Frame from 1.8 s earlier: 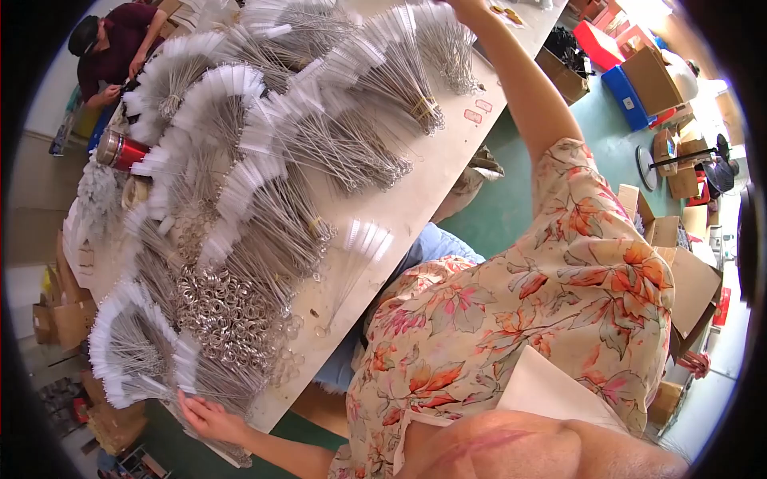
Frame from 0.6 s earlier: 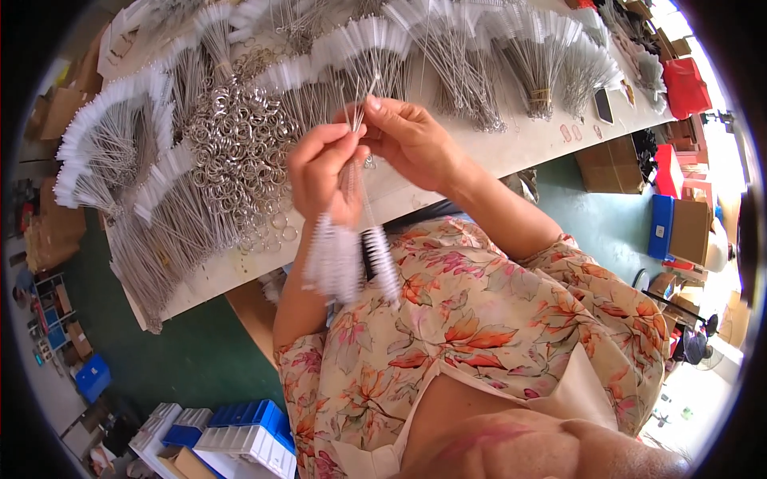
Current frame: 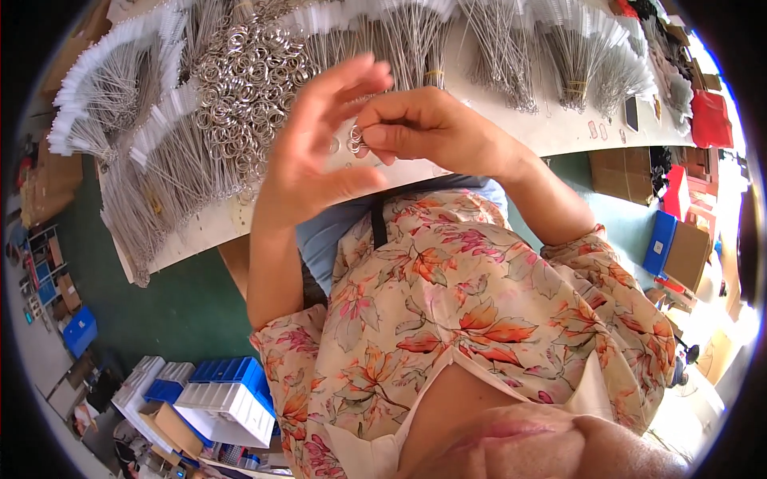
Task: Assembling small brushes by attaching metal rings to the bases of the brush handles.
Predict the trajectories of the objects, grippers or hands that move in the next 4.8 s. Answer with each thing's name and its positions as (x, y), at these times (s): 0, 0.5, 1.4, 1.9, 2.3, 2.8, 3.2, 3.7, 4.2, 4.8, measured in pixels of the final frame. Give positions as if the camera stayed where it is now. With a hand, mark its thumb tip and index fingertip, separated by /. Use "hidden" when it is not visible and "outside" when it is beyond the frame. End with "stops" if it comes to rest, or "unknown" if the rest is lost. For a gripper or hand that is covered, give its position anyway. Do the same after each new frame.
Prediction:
white wire brushes on a ring: hidden (426, 136) (340, 156) (350, 144) (321, 138) (308, 123) (296, 125) (274, 102) (237, 112) (235, 123)
bunch of thin white wire brushes: (362, 140) (527, 138) (362, 166) (351, 121) (329, 126) hidden hidden hidden hidden hidden
left hand: (389, 181)/(369, 69) (364, 168)/(347, 157) (320, 155)/(329, 129) (322, 144)/(303, 88) (293, 122)/(289, 55) (266, 100)/(278, 84) (242, 105)/(255, 84) (156, 139)/(197, 133) (231, 169)/(253, 149) (249, 143)/(252, 122)
right hand: (370, 138)/(365, 149) (487, 145)/(485, 146) (364, 166)/(361, 169) (363, 111)/(349, 120) (346, 132)/(343, 124) (322, 97)/(313, 101) (297, 110)/(291, 114) (263, 76)/(251, 71) (317, 237)/(305, 239) (252, 111)/(232, 114)

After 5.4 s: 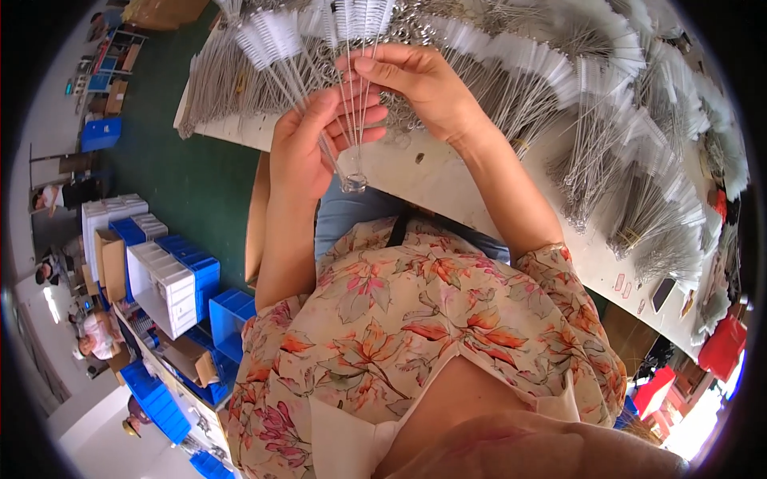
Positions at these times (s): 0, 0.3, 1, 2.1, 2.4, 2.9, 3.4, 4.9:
white wire brushes on a ring: (336, 78) (300, 122) (298, 175) hidden hidden hidden hidden hidden
left hand: (325, 91)/(356, 86) (315, 131)/(330, 114) (306, 177)/(310, 174) outside outside outside outside (239, 94)/(251, 82)
right hand: (362, 63)/(342, 66) (340, 98)/(329, 88) (354, 181)/(351, 177) (573, 54)/(573, 55) outside/(550, 4) unknown

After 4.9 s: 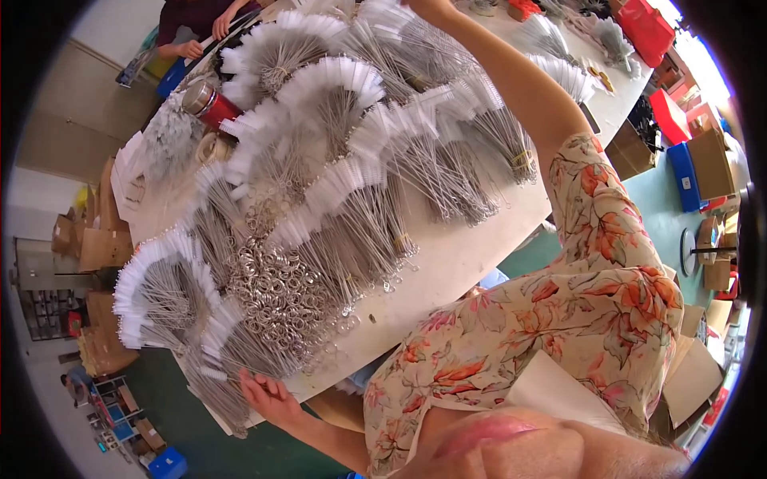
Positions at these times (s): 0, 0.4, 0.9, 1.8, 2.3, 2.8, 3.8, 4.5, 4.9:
bunch of large white wire brushes: hidden hidden (260, 230) (385, 300) (480, 218) (431, 262) (430, 279) (343, 279) (349, 304)
metal ring: hidden hidden hidden hidden hidden hidden (318, 254) (318, 271) (326, 283)
left hand: (246, 383)/(243, 368) (263, 372)/(269, 357) (284, 256)/(277, 240) (386, 323)/(360, 297) (292, 277)/(285, 278) (286, 272)/(282, 277) (320, 261)/(315, 266) (305, 284)/(308, 277) (314, 307)/(313, 295)
right hand: outside (384, 31)/(390, 28) (266, 247)/(259, 243) (382, 310)/(388, 312) (431, 263)/(430, 263) (379, 299)/(378, 296) (383, 306)/(379, 304) (341, 289)/(339, 286) (342, 319)/(339, 313)

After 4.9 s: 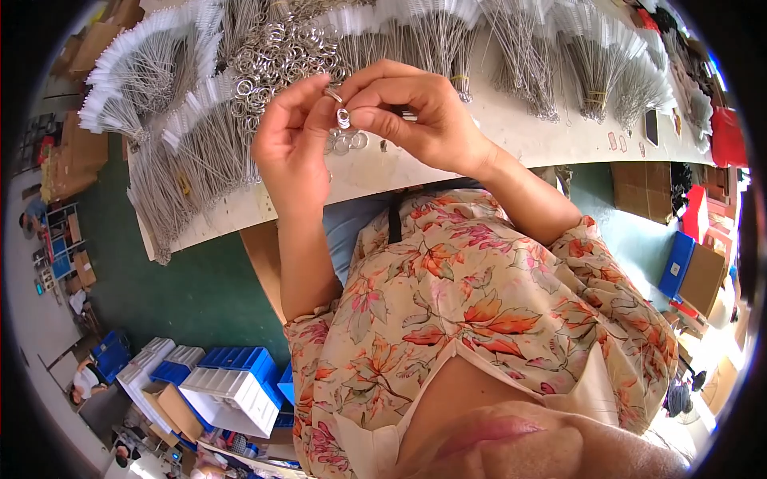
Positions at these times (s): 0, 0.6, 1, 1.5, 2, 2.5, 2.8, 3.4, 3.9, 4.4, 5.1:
bunch of large white wire brushes: (366, 116) (462, 96) (351, 111) (343, 113) (345, 116) (459, 143) stops
metal ring: (334, 97) (338, 136) (323, 137) (327, 122) (338, 111) (375, 143) (395, 161) stops
left hand: (317, 101)/(324, 84) (328, 138)/(340, 116) (321, 145)/(291, 106) (324, 137)/(303, 98) (322, 128)/(311, 90) (159, 173)/(153, 174) (135, 160)/(135, 160) (197, 147)/(189, 155) (171, 129)/(171, 123) (342, 68)/(330, 81) (363, 65)/(338, 80)
right hand: (356, 120)/(352, 116) (379, 159)/(365, 152) (359, 110)/(340, 121) (351, 118)/(337, 119) (361, 130)/(360, 126) (410, 163)/(409, 157) (419, 119)/(418, 114) (399, 40)/(412, 35) outside outside (478, 53)/(480, 52)

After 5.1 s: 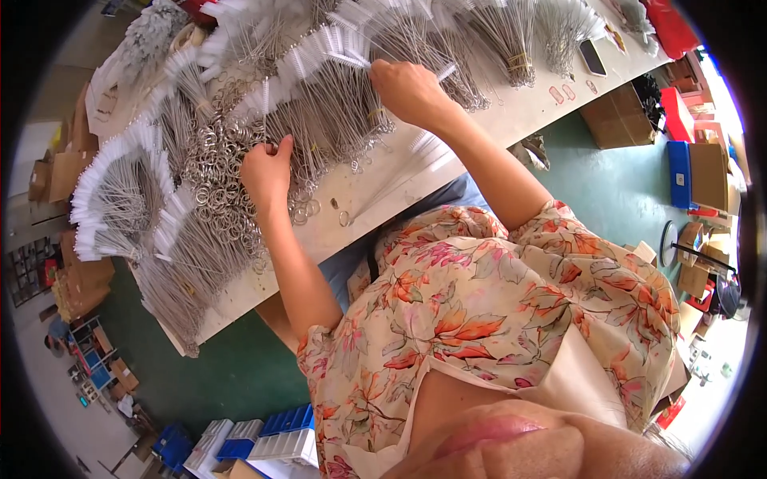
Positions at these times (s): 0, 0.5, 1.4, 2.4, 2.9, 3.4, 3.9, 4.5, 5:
bunch of large white wire brushes: (401, 175) (401, 175) (401, 175) (401, 175) (401, 175) (390, 179) (380, 182) (316, 201) (262, 227)
metal ring: (344, 218) (344, 218) hidden hidden hidden hidden (318, 235) (229, 267) (192, 284)
bunch of thin white wire brushes: hidden hidden hidden (270, 63) (356, 198) (334, 214) (474, 162) (267, 258) (206, 248)
left hand: (289, 140)/(276, 160) (284, 137)/(274, 141) (379, 60)/(372, 65) (304, 90)/(297, 73) (340, 168)/(318, 152) (334, 221)/(315, 207) (322, 232)/(315, 234) (236, 259)/(232, 242) (208, 262)/(168, 246)
right hand: (381, 82)/(384, 79) (362, 79)/(369, 80) (570, 25)/(575, 32) (276, 81)/(265, 86) (329, 80)/(312, 91) (334, 214)/(343, 226) (426, 174)/(417, 172) (273, 263)/(266, 253) (211, 251)/(214, 244)

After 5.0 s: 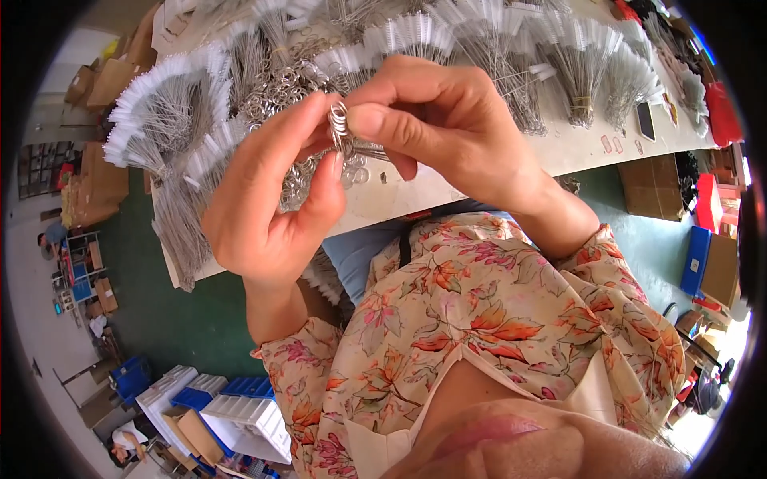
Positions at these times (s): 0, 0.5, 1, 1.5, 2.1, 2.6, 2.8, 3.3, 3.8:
bunch of large white wire brushes: (366, 148) (356, 154) (298, 188) (243, 234) (316, 301) hidden hidden hidden hidden
metal ring: (336, 132) (325, 142) (253, 160) (203, 195) hidden hidden hidden hidden hidden
left hand: (326, 141)/(310, 94) (311, 125)/(310, 104) (235, 164)/(243, 136) (167, 212)/(184, 185) (327, 271)/(327, 268) (354, 273)/(351, 275) (293, 279)/(297, 274) (170, 107)/(169, 104) (156, 104)/(151, 109)
right hand: (357, 119)/(347, 123) (354, 132)/(347, 129) (292, 163)/(288, 160) (239, 210)/(235, 195) (364, 230)/(362, 225) (319, 255)/(327, 266) (324, 327)/(314, 360) outside/(490, 129) outside

